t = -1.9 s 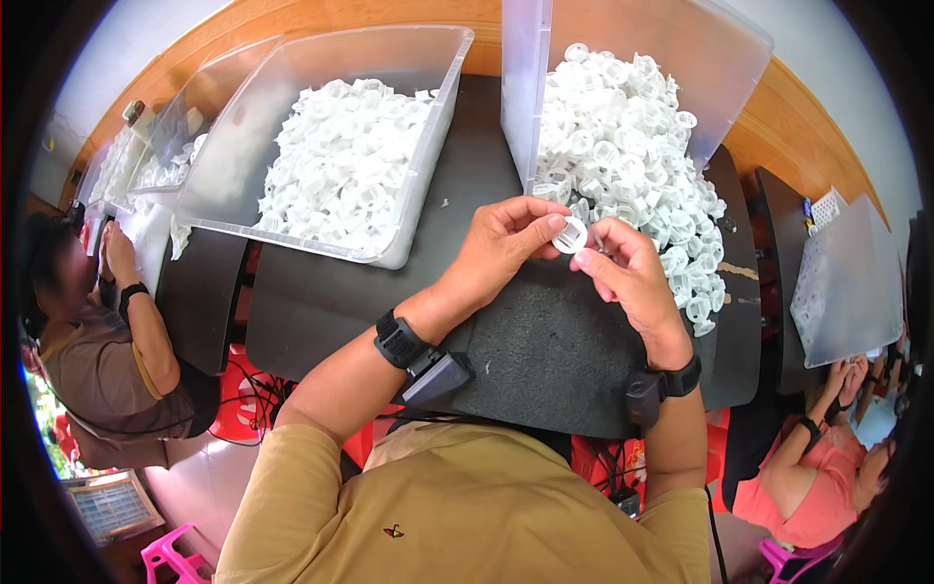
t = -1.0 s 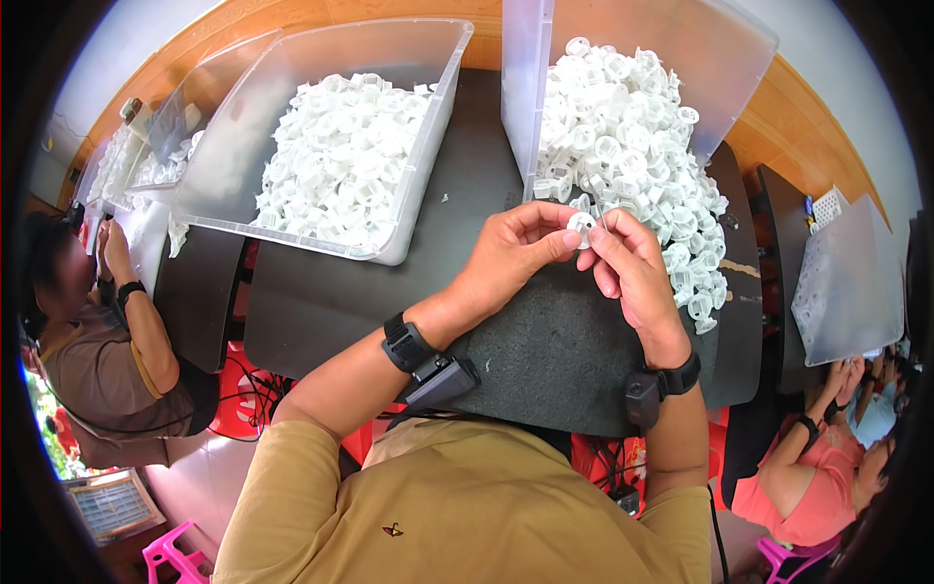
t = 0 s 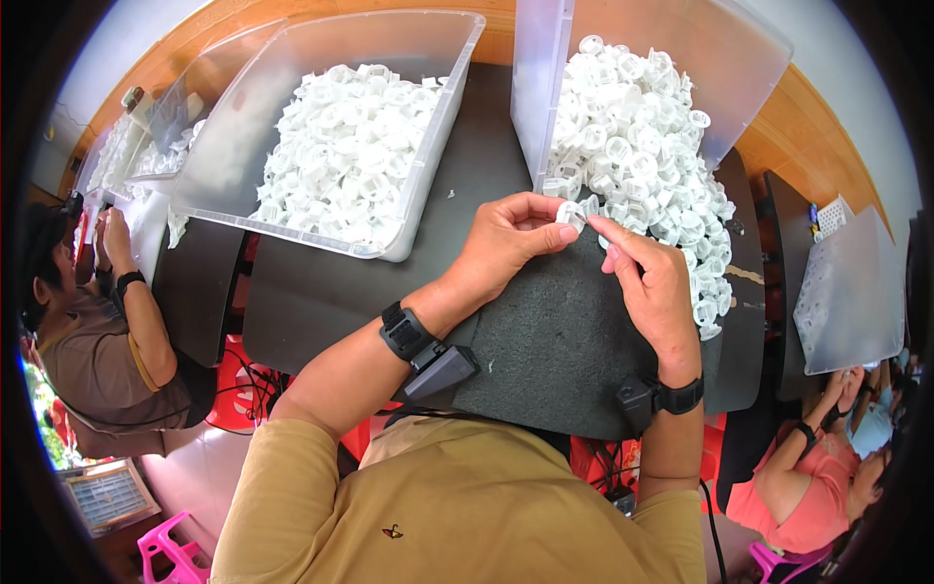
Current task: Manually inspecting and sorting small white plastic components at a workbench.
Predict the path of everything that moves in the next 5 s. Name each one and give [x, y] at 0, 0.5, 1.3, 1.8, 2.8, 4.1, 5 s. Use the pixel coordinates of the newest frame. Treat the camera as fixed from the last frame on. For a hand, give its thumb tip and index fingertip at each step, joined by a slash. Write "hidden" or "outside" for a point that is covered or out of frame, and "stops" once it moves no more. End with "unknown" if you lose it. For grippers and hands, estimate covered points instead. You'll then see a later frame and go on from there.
small white plastic cap: [571, 218] [570, 218] [570, 226] [571, 226] [571, 225] [574, 223] [590, 231]
thin metal trimming tool: [595, 225] [590, 224] [601, 225] [602, 225] [594, 230] [602, 228] [621, 233]
left hand: [569, 229]/[567, 209] [570, 232]/[567, 211] [577, 246]/[566, 216] [577, 248]/[567, 218] [580, 246]/[569, 220] [569, 234]/[574, 212] [582, 237]/[593, 225]
right hand: [617, 250]/[596, 217] [614, 249]/[594, 217] [597, 246]/[584, 227] [596, 245]/[580, 228] [593, 250]/[582, 228] [600, 248]/[596, 213] [607, 246]/[604, 231]

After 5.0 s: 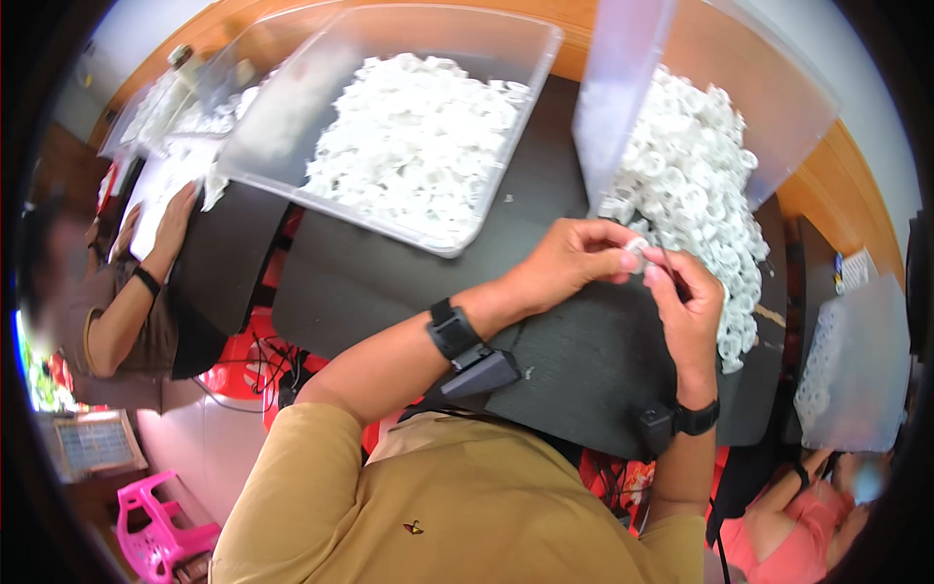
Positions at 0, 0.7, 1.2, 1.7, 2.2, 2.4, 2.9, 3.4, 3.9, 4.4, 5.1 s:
small white plastic cap: [636, 254] [635, 259] [620, 234] [618, 235] [618, 239] [618, 241] [627, 255] [616, 239] stops
thin metal trimming tool: [665, 260] [660, 253] [642, 243] [635, 244] [632, 255] [643, 260] [650, 246] [650, 258] [636, 245] [634, 248] [631, 253]
left hand: [630, 259]/[639, 248] [627, 271]/[637, 247] [616, 244]/[621, 221] [613, 246]/[619, 225] [614, 250]/[620, 229] [615, 253]/[619, 231] [622, 269]/[631, 247] [611, 245]/[615, 229] [611, 249]/[614, 233] [611, 253]/[616, 233] [612, 265]/[617, 238]
right hand: [651, 270]/[650, 255] [645, 263]/[648, 250] [659, 269]/[646, 240] [656, 273]/[640, 243] [656, 277]/[640, 253] [662, 286]/[646, 265] [635, 268]/[634, 238] [664, 273]/[659, 258] [661, 276]/[642, 242] [652, 277]/[636, 246] [647, 283]/[635, 256]

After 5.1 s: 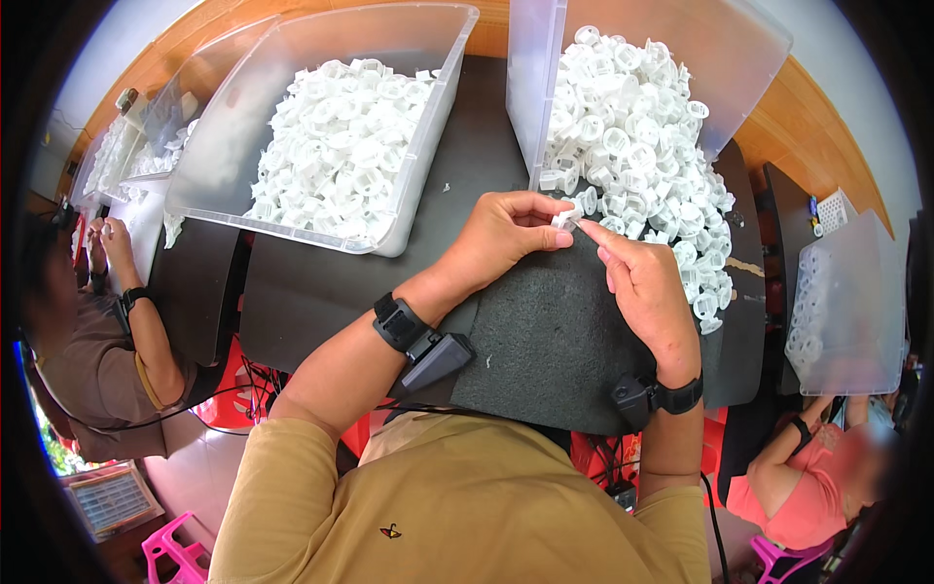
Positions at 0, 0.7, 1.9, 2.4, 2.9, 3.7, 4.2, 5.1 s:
small white plastic cap: [565, 219] [565, 214] [563, 210] [566, 214] [593, 254] [596, 239] [589, 223] [571, 211]
thin metal trimming tool: [582, 223] [594, 220] [577, 220] [576, 229] [617, 226] [625, 227] [626, 209] [594, 223]
left hand: [565, 239]/[568, 210] [561, 226]/[563, 204] [562, 225]/[561, 200] [568, 235]/[566, 208] [591, 272]/[599, 238] [588, 256]/[595, 231] [579, 238]/[587, 212] [565, 231]/[569, 195]
right hand: [604, 252]/[587, 226] [616, 245]/[601, 222] [606, 245]/[589, 220] [608, 254]/[589, 230] [606, 250]/[608, 216] [602, 241]/[606, 239] [603, 222]/[604, 227] [624, 259]/[605, 224]

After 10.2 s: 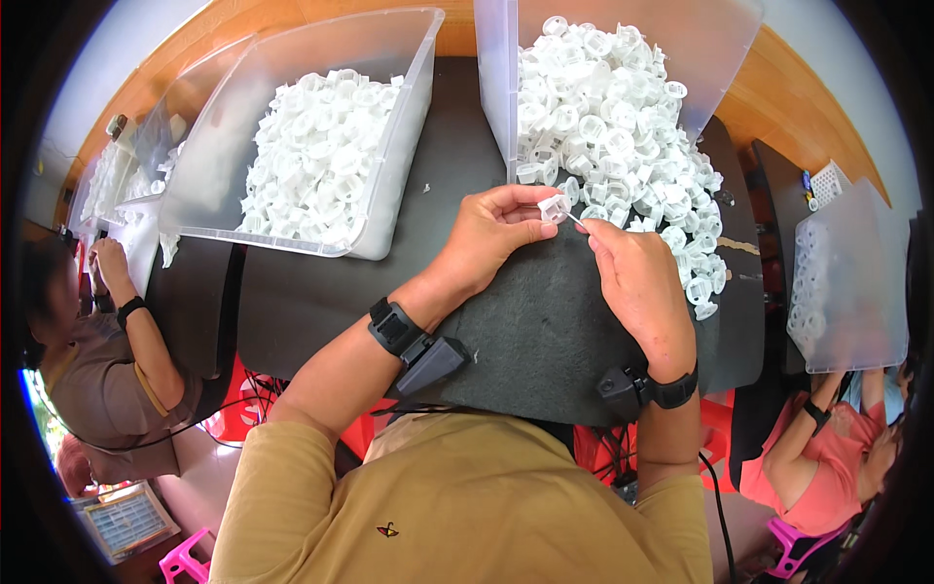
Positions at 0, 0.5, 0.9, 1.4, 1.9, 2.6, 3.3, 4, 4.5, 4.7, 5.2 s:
small white plastic cap: [555, 209] [559, 213] [570, 226] [570, 224] [553, 201] [550, 206] [550, 208] [551, 208] [552, 207] [552, 214] [552, 216]
thin metal trimming tool: [575, 219] [612, 203] [607, 203] [608, 199] [587, 206] [563, 218] [561, 222] [564, 222] [562, 225] [563, 228] [606, 240]
left hand: [553, 231]/[555, 195] [552, 225]/[559, 193] [559, 234]/[572, 207] [562, 235]/[575, 205] [551, 223]/[553, 186] [546, 225]/[547, 192] [547, 228]/[548, 196] [547, 229]/[548, 197] [543, 230]/[546, 200] stops
right hand: [597, 240]/[587, 230] [599, 228]/[599, 196] [585, 232]/[588, 221] [585, 231]/[588, 221] [600, 226]/[585, 204] [597, 243]/[581, 221] [595, 250]/[577, 224] [598, 249]/[583, 225] [598, 252]/[581, 227] [597, 257]/[583, 231] [611, 242]/[605, 225]

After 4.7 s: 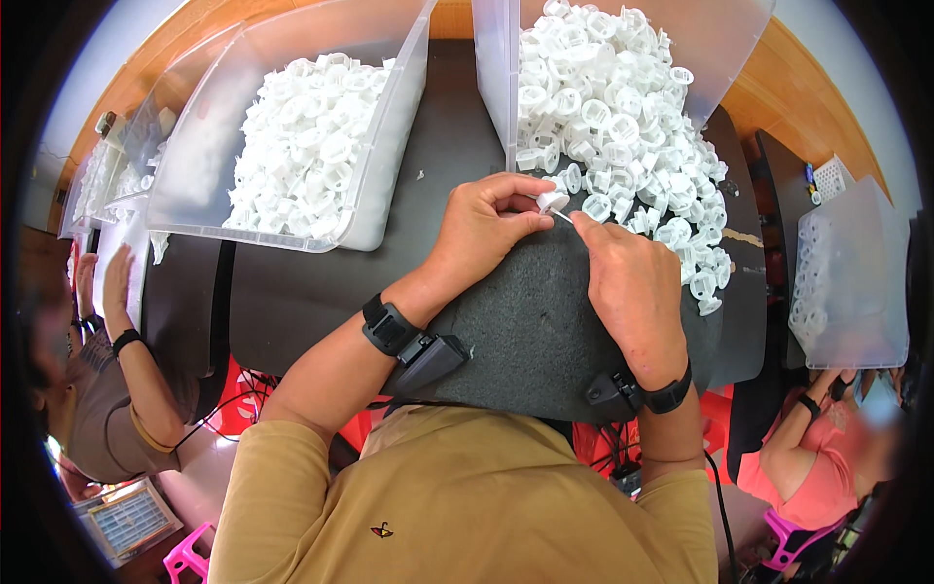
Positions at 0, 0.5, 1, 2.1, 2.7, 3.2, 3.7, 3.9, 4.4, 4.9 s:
small white plastic cap: [552, 201] [551, 204] [267, 64] hidden hidden hidden hidden hidden hidden hidden
thin metal trimming tool: [563, 216] [608, 230] [596, 192] [614, 180] [608, 182] [594, 191] [581, 197] stops
small white plastic cap: hidden hidden hidden [579, 203] [573, 204] [547, 183] stops
left hand: [543, 221]/[549, 189] [541, 224]/[548, 194] [284, 65]/outside [568, 230]/[573, 186] [572, 219]/[574, 192] [546, 193]/[548, 172] stops
right hand: [599, 247]/[585, 220] [614, 231]/[608, 214] [595, 206]/[604, 194] [596, 199]/[595, 208] [591, 199]/[585, 208] [605, 205]/[587, 206] [598, 216]/[582, 204] stops

